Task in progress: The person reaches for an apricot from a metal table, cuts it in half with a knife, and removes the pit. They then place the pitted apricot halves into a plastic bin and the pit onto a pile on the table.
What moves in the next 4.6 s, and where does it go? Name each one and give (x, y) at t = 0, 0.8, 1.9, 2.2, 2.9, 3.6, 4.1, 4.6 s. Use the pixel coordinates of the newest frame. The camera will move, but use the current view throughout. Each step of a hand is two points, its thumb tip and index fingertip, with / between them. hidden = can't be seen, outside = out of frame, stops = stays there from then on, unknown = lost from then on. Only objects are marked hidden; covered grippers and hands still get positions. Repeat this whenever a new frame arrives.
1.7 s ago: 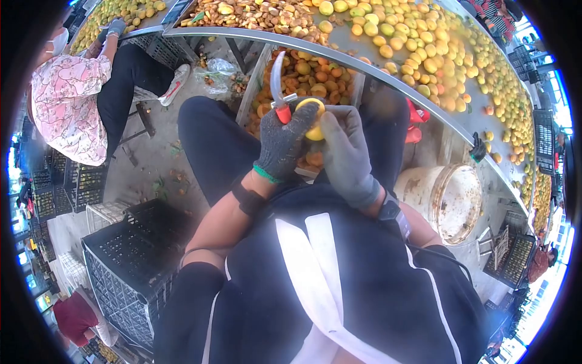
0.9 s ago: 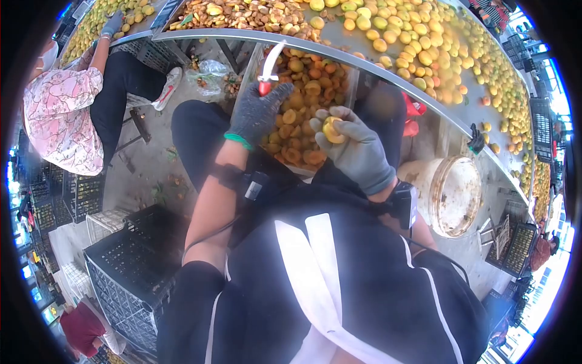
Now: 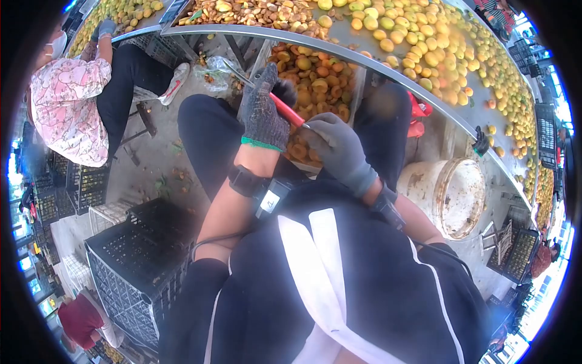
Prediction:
red-handled curved knife: (268, 96) (252, 90) (219, 95) (243, 101) (257, 115) (253, 124) (257, 108) (262, 123)
yellow apricot half: (308, 156) (314, 144) (337, 132) (321, 152) stops
left hand: (270, 68)/(271, 68) (261, 63)/(277, 67) (214, 63)/(242, 60) (257, 72)/(278, 75) (284, 99)/(286, 90) (284, 109)/(286, 97) (282, 89)/(284, 82) (300, 108)/(302, 97)
right hand: (304, 134)/(308, 123) (314, 145)/(304, 119) (327, 139)/(322, 118) (312, 166)/(308, 139) (306, 168)/(304, 145) (301, 173)/(303, 147) (302, 165)/(308, 144) (300, 163)/(305, 143)

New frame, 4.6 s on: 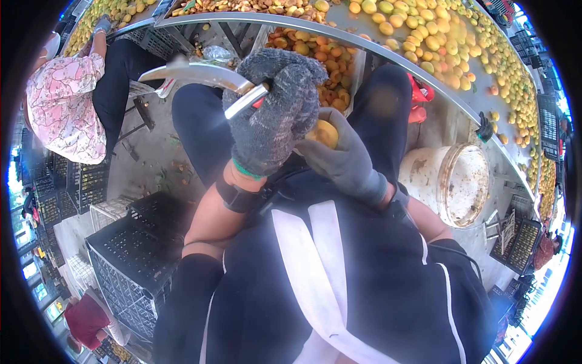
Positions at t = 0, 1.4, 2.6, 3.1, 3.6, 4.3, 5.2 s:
red-handled curved knife: (255, 98) (292, 76) (229, 78) (234, 84) (250, 82) (253, 76) (277, 78)
yellow apricot half: (323, 136) (319, 153) (328, 130) (317, 134) (322, 144) (322, 144) (318, 130)
left hand: (295, 80)/(298, 69) (329, 70)/(340, 77) (255, 50)/(268, 50) (262, 55)/(272, 56) (276, 61)/(290, 65) (265, 52)/(285, 55) (285, 55)/(291, 66)
right hand: (299, 145)/(304, 123) (295, 172)/(291, 153) (322, 133)/(311, 111) (305, 136)/(302, 109) (300, 154)/(299, 130) (301, 154)/(300, 146) (301, 144)/(302, 127)

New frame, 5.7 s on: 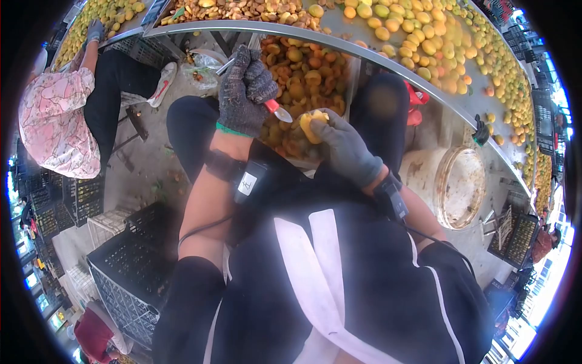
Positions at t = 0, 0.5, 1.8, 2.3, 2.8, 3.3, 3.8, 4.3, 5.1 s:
red-handled curved knife: (241, 76) (224, 82) (262, 70) (286, 79) (293, 84) (296, 89) (320, 103) (312, 119) (308, 126)
yellow apricot half: (314, 126) (317, 21) hidden hidden hidden hidden hidden hidden hidden
whole yellow apricot: hidden hidden hidden hidden hidden (405, 1) (351, 99) (347, 107) (338, 126)
left hand: (245, 51)/(252, 58) (222, 59)/(229, 68) (277, 63)/(278, 67) (301, 76)/(300, 79) (308, 85)/(305, 87) (310, 90)/(308, 91) (324, 111)/(321, 104) (320, 128)/(316, 109) (324, 143)/(313, 124)
right hand: (314, 119)/(304, 120) (302, 18)/(304, 10) (389, 29)/(390, 26) (398, 25)/(395, 17) (391, 7)/outside outside (350, 79)/(336, 81) (362, 89)/(338, 91) (347, 107)/(331, 101)

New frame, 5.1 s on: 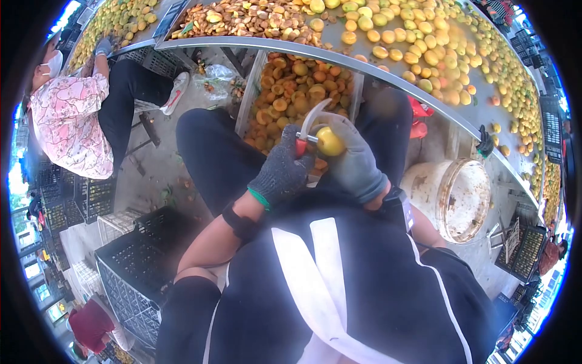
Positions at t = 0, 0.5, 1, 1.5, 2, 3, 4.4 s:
red-handled curved knife: (302, 141) (319, 142) (316, 132) (322, 130) (325, 139) (327, 143) (259, 113)
whole yellow apricot: (330, 141) (338, 142) (338, 133) (343, 136) (351, 134) (342, 139) (360, 110)
left hand: (317, 157)/(307, 138) (323, 154)/(312, 135) (316, 144)/(308, 129) (317, 146)/(312, 128) (331, 159)/(325, 135) (327, 154)/(320, 141) (283, 133)/(274, 121)
right hand: (338, 123)/(324, 117) (344, 123)/(330, 119) (350, 119)/(339, 113) (339, 125)/(340, 115) (340, 133)/(337, 121) (351, 125)/(339, 117) (346, 120)/(351, 98)

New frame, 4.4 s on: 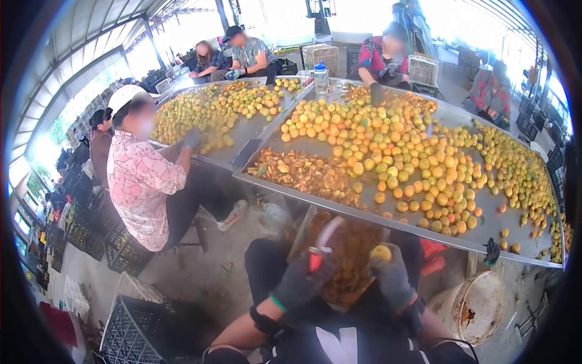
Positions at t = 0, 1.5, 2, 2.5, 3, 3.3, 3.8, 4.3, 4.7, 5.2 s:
red-handled curved knife: (318, 255) (335, 278) (336, 287) (333, 287) (333, 278) (337, 277) (337, 275) (309, 263) (306, 258) (329, 273)
whole yellow apricot: (380, 256) (376, 268) (371, 266) (367, 268) (357, 265) (357, 267) (358, 269) (384, 248) (362, 287) (361, 271)
left hand: (331, 269)/(327, 261) (342, 286)/(342, 271) (340, 294)/(340, 284) (340, 290)/(339, 284) (333, 286)/(333, 277) (340, 287)/(339, 273) (339, 280)/(338, 269) (324, 266)/(322, 262) (321, 267)/(320, 266) (333, 280)/(327, 270)
right hand: (370, 263)/(375, 248) (390, 266)/(370, 256) (359, 284)/(365, 253) (354, 283)/(360, 255) (349, 276)/(349, 252) (363, 272)/(347, 252) (366, 277)/(341, 253) (378, 247)/(377, 235) (361, 286)/(351, 279) (350, 284)/(354, 259)

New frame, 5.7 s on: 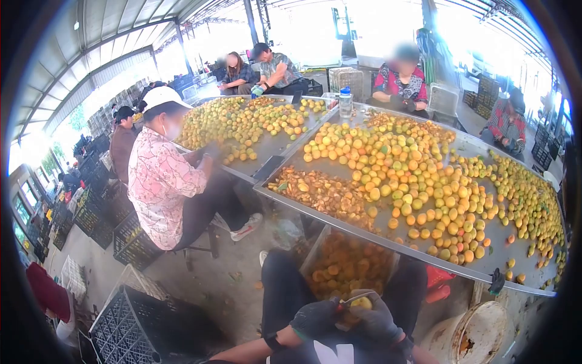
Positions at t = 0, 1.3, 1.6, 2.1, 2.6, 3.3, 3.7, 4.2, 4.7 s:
red-handled curved knife: (343, 304) (349, 308) (348, 312) (347, 310) (352, 298) (366, 284) (368, 287) (371, 291) (363, 286)
whole yellow apricot: (360, 306) (388, 299) (383, 303) (380, 303) (376, 295) (377, 279) stops
left hand: (344, 316)/(340, 303) (357, 315)/(355, 305) (352, 318)/(353, 308) (343, 313)/(350, 300) (351, 302)/(353, 291) (362, 295)/(360, 277) (361, 299)/(360, 280) (363, 307)/(360, 283) (365, 296)/(366, 285)
right hand: (352, 308)/(354, 294) (399, 304)/(383, 284) (369, 317)/(379, 290) (364, 315)/(378, 290) (367, 302)/(373, 280) (382, 283)/(378, 267) (389, 275)/(372, 266) (390, 274)/(367, 268) (377, 290)/(375, 265)

